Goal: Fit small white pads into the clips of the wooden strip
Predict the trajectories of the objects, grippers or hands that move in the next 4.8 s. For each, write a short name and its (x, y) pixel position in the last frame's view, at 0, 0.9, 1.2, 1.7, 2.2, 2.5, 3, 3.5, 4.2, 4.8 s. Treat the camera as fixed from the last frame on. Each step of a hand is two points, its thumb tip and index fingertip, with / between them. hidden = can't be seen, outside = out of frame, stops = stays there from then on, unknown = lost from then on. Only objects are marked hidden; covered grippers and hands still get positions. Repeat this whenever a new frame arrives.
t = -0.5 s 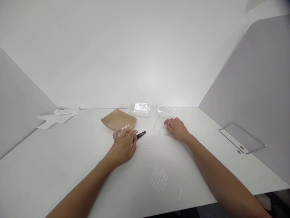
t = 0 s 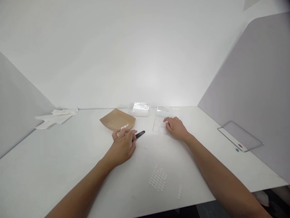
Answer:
small translucent white pad: (166, 122) (164, 123) (163, 121) (166, 120) (145, 145) (147, 147) (146, 146) stops
left hand: (132, 141)/(137, 135) (132, 141)/(137, 135) (132, 141)/(137, 135) (132, 141)/(137, 135) (142, 146)/(145, 144) (145, 150)/(149, 146) (146, 149)/(147, 146) (145, 147)/(147, 142) (144, 146)/(144, 145) (145, 146)/(145, 145)
right hand: (168, 124)/(165, 123) (165, 123)/(163, 124) (165, 121)/(163, 122) (166, 119)/(167, 120) (145, 146)/(151, 147) (145, 146)/(152, 148) (145, 144)/(148, 148) (147, 144)/(149, 144) (147, 148)/(149, 148) (146, 148)/(145, 143)

